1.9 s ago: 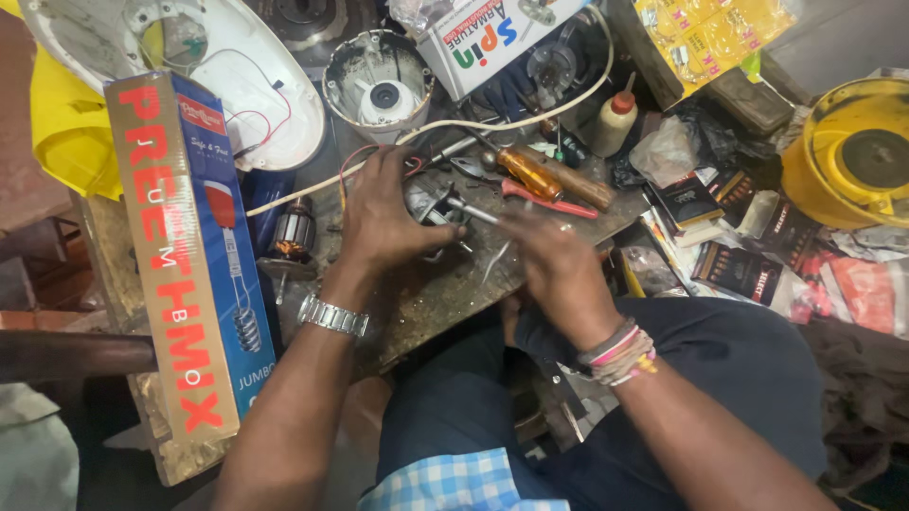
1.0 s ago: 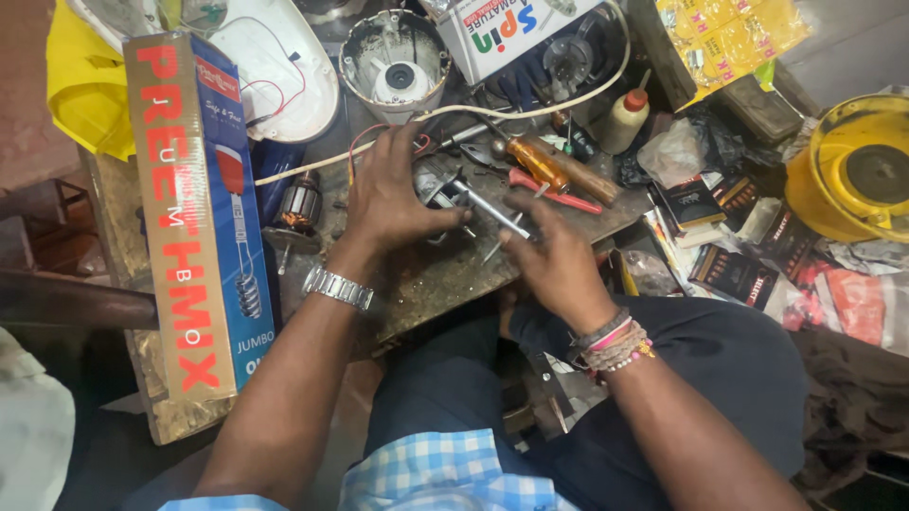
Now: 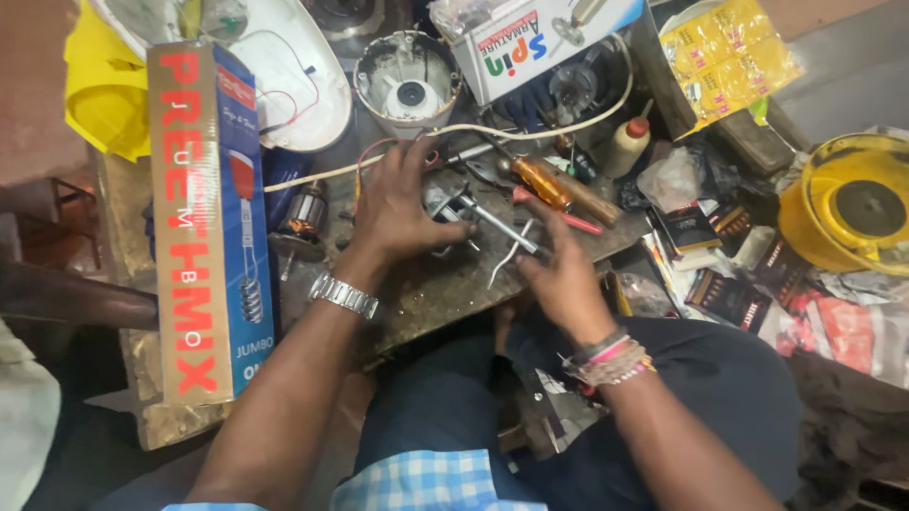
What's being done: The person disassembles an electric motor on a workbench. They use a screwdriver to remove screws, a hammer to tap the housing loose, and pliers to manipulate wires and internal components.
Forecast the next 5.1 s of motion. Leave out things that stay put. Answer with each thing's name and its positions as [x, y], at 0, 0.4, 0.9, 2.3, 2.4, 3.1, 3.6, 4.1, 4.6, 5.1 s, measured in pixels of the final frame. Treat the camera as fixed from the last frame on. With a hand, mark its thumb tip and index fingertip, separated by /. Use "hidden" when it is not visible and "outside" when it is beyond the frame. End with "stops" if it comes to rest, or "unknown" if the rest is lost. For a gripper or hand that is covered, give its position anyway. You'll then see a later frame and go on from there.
T-handle socket wrench: [507, 231] [502, 224] [500, 237] [495, 223] [494, 222] [442, 194] [487, 218] [479, 216] [493, 226] [480, 214]
left hand: [466, 236]/[428, 136] [467, 239]/[446, 147] [460, 241]/[444, 133] [463, 234]/[441, 171] stops
right hand: [518, 264]/[525, 204] [514, 234]/[529, 242] [514, 263]/[565, 179] [510, 221]/[501, 235] [516, 226]/[511, 238] [467, 228]/[460, 190] [517, 254]/[506, 224] [505, 252]/[495, 216] [505, 257]/[499, 229] [509, 256]/[499, 220]

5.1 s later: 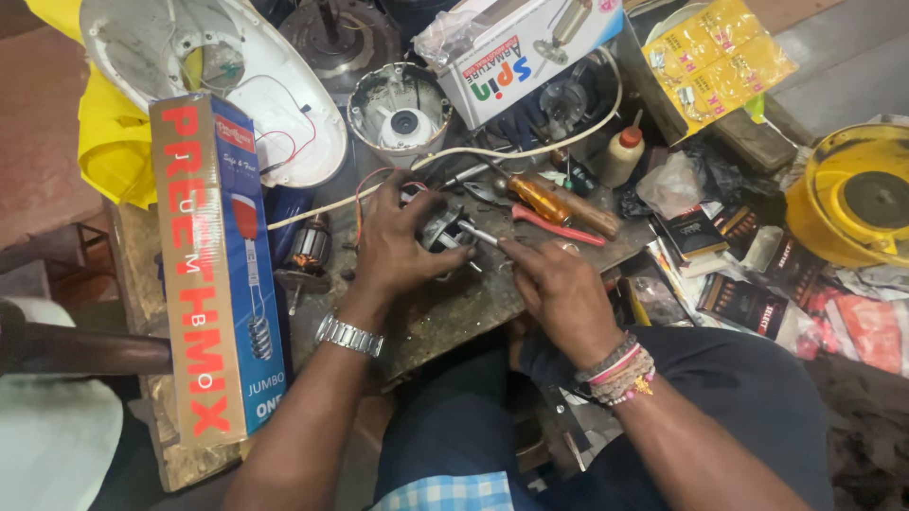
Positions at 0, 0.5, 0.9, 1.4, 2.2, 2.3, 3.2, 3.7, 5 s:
T-handle socket wrench: [486, 237] [498, 253] [487, 246] [496, 246] [483, 240] [482, 239] [480, 237] [482, 244] [497, 252]
right hand: [517, 276]/[505, 242] [512, 281]/[507, 253] [517, 278]/[507, 246] [529, 290]/[499, 253] [512, 280]/[499, 242] [512, 277]/[498, 240] [509, 276]/[498, 240] [517, 292]/[491, 246] [511, 266]/[504, 255]

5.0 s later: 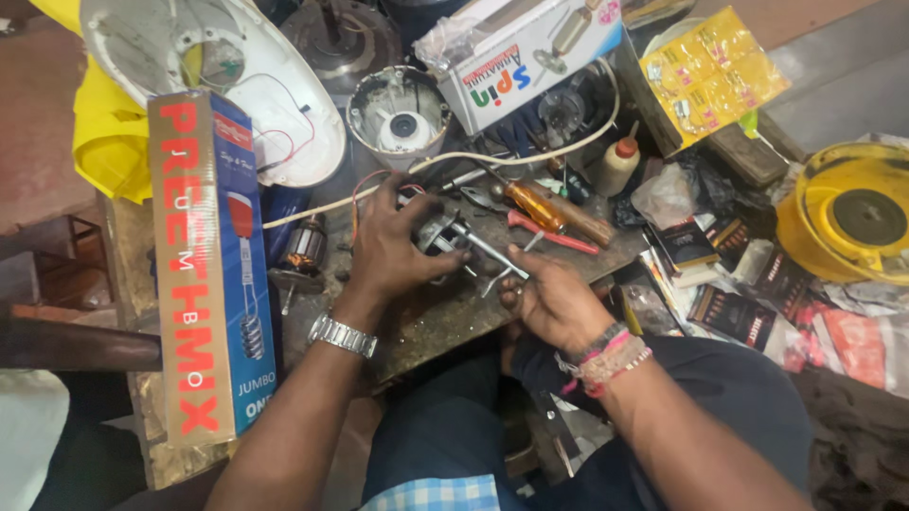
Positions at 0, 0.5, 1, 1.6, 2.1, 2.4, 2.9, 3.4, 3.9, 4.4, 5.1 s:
T-handle socket wrench: [494, 255] [479, 245] [480, 240] [486, 248] [490, 247] [500, 256] [467, 266] [467, 266] [479, 273] [478, 261] [480, 266]
left hand: [460, 260]/[436, 203] [457, 265]/[434, 204] [457, 264]/[436, 205] [459, 263]/[435, 204] [460, 258]/[437, 201] [463, 219]/[439, 183] [462, 210]/[440, 182] [467, 207]/[441, 190] [461, 207]/[437, 190] [462, 205]/[443, 187] [464, 207]/[445, 187]
right hand: [508, 270]/[501, 259] [505, 281]/[496, 247] [512, 280]/[496, 241] [503, 256]/[491, 265] [508, 236]/[497, 257] [532, 274]/[528, 260] [487, 290]/[481, 264] [495, 297]/[479, 262] [491, 288]/[530, 207] [499, 258]/[513, 237] [496, 283]/[501, 262]

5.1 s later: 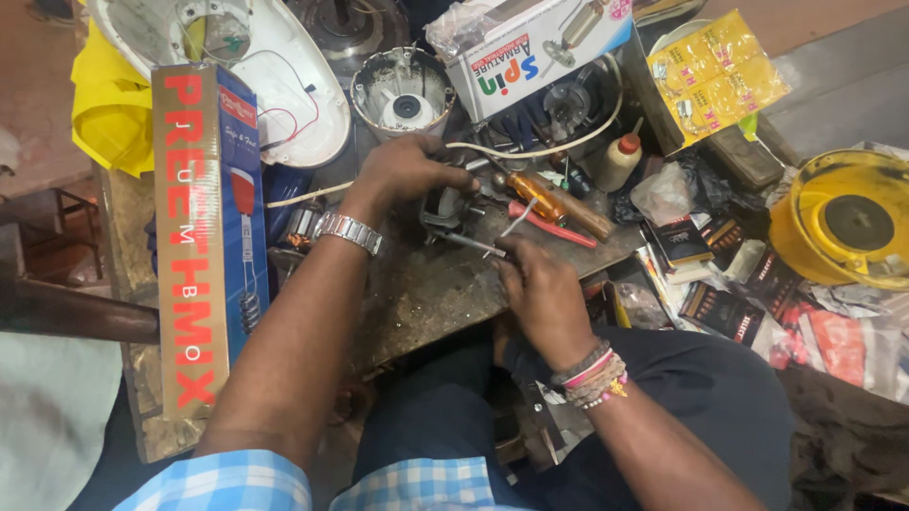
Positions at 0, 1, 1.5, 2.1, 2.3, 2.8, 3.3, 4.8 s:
T-handle socket wrench: [481, 246] [480, 245] [481, 244] [473, 247] [473, 245] [470, 244] [474, 240] [481, 275]
right hand: [497, 263]/[502, 243] [493, 257]/[503, 224] [492, 272]/[494, 235] [479, 271]/[510, 178] [484, 268]/[517, 176] [483, 263]/[507, 178] [493, 263]/[485, 212] [479, 280]/[480, 240]

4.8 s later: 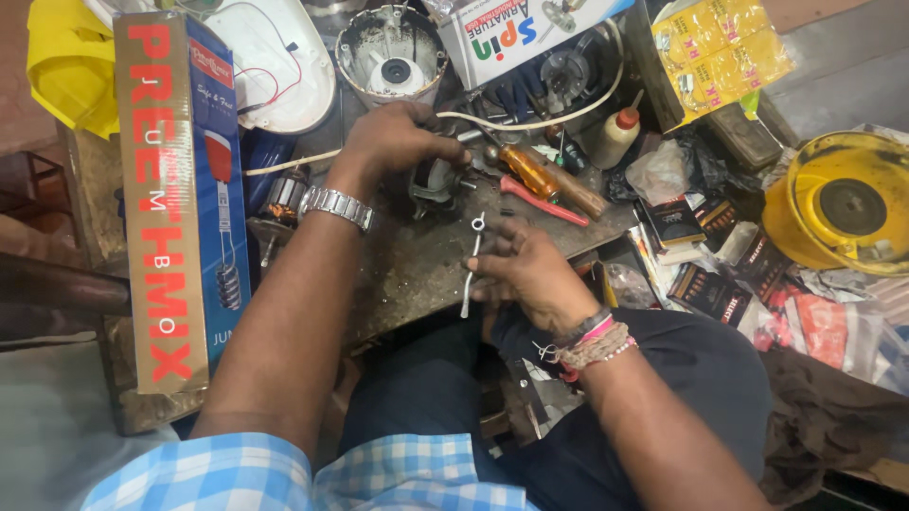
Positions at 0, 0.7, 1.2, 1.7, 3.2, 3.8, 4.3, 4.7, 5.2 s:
T-handle socket wrench: [473, 255] [511, 206] [474, 225] [459, 218] [459, 214] [473, 226] [453, 215] stops
right hand: [472, 261]/[472, 220] [505, 237]/[505, 221] [492, 248]/[490, 223] [488, 249]/[477, 219] [503, 255]/[472, 209] [467, 233]/[463, 225] [490, 256]/[458, 214] [480, 261]/[461, 202] [487, 253]/[458, 218]

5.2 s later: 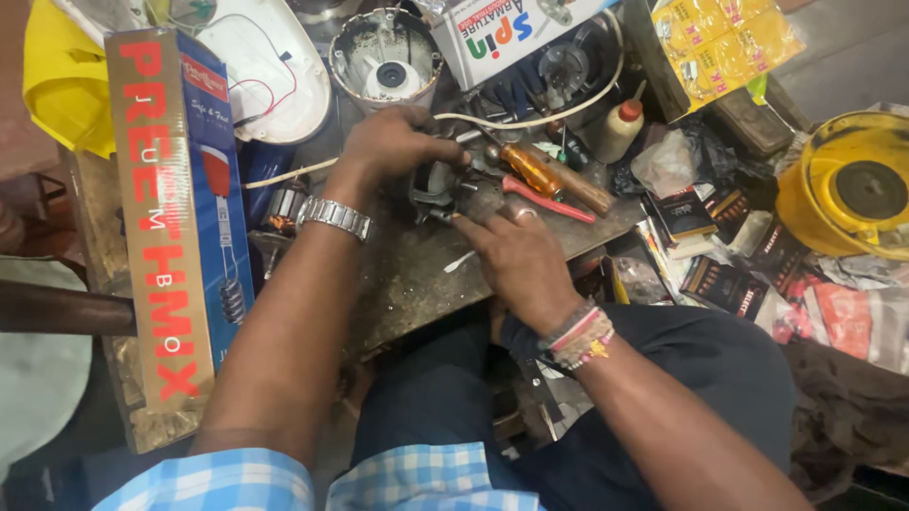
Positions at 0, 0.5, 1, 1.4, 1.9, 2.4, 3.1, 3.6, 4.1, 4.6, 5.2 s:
T-handle socket wrench: [452, 220] [454, 213] [467, 234] [457, 215] [454, 221] [469, 232] [453, 224] [447, 221] [462, 223] [457, 220] [448, 222]
right hand: [491, 254]/[460, 220] [493, 233]/[457, 207] [472, 246]/[464, 224] [499, 255]/[466, 210] [485, 249]/[453, 217] [483, 245]/[474, 224] [489, 254]/[454, 219] [476, 249]/[458, 200] [504, 267]/[471, 232] [487, 256]/[452, 214] [483, 272]/[454, 222]

